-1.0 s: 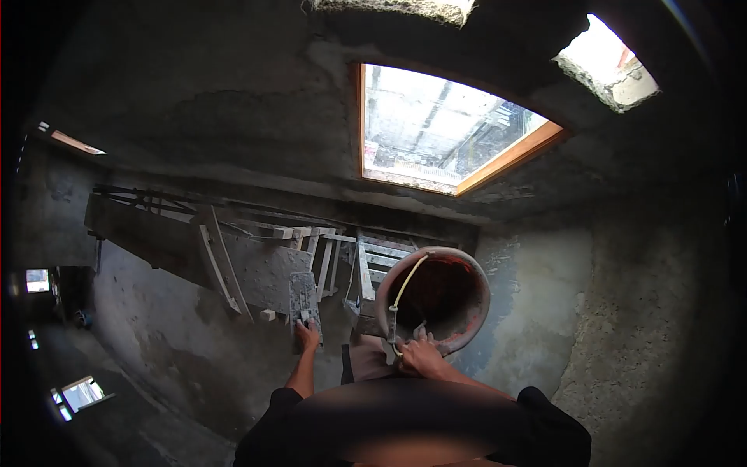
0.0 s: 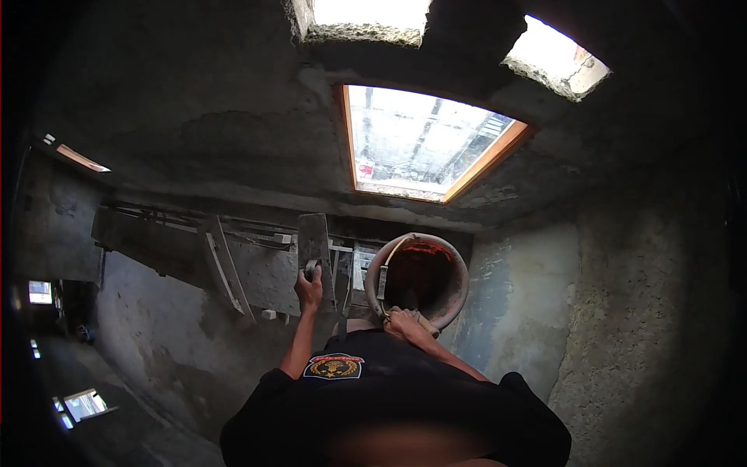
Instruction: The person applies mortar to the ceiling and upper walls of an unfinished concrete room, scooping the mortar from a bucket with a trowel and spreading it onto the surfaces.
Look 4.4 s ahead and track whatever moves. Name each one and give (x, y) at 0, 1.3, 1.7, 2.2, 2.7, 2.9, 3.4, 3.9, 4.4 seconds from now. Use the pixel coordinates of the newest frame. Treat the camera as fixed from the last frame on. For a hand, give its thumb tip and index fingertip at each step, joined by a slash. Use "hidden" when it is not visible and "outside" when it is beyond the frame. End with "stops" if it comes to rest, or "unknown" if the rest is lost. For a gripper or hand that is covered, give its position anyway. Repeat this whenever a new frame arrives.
round mortar bucket with yellow handle: (418, 284) (419, 281) (392, 270) (304, 269) (285, 272) (282, 278) (275, 283) stops
rectangular plastering float: (314, 256) (365, 259) (351, 253) (273, 262) (249, 283) (249, 290) (245, 298) (243, 294) (223, 300)
pointed masonry trowel: (414, 315) (408, 296) (393, 284) (397, 285) (417, 297) stops
left hand: (318, 267)/(305, 269) (386, 276)/(374, 280) (369, 272)/(358, 269) (293, 265)/(281, 267) (262, 275)/(252, 278) (262, 280)/(253, 285) (257, 287)/(246, 292) (250, 289)/(240, 279) (236, 286)/(223, 288)
right hand: (382, 326)/(380, 317) (405, 318)/(412, 305) (406, 305)/(414, 299) (422, 315)/(426, 305) (432, 323)/(437, 316) (430, 319)/(435, 313) (429, 317)/(436, 312) (427, 314)/(432, 311) (422, 311)/(428, 311)

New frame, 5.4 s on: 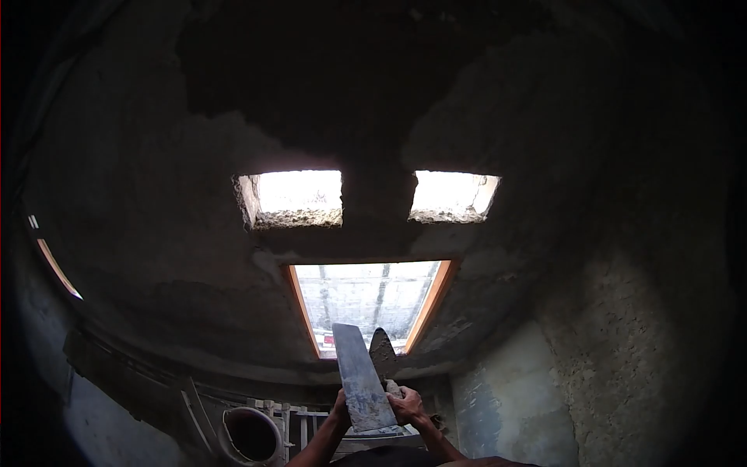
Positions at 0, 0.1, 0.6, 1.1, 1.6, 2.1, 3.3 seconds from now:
rectangular plastering float: (363, 379) (365, 381) (372, 376) (378, 349) (377, 330) (383, 339) (435, 34)
pointed masonry trowel: (383, 355) (387, 353) (390, 338) hidden hidden hidden (339, 276)
left hand: (353, 384)/(364, 385) (354, 387)/(368, 386) (366, 382)/(378, 379) (380, 351)/(388, 345) (376, 347)/(381, 338) (365, 356)/(365, 344) (336, 320)/(340, 313)
right hand: (385, 395)/(394, 395) (389, 394)/(397, 391) (388, 389)/(392, 375) (389, 374)/(390, 362) (395, 365)/(395, 354) (408, 362)/(392, 357) (434, 25)/(439, 29)

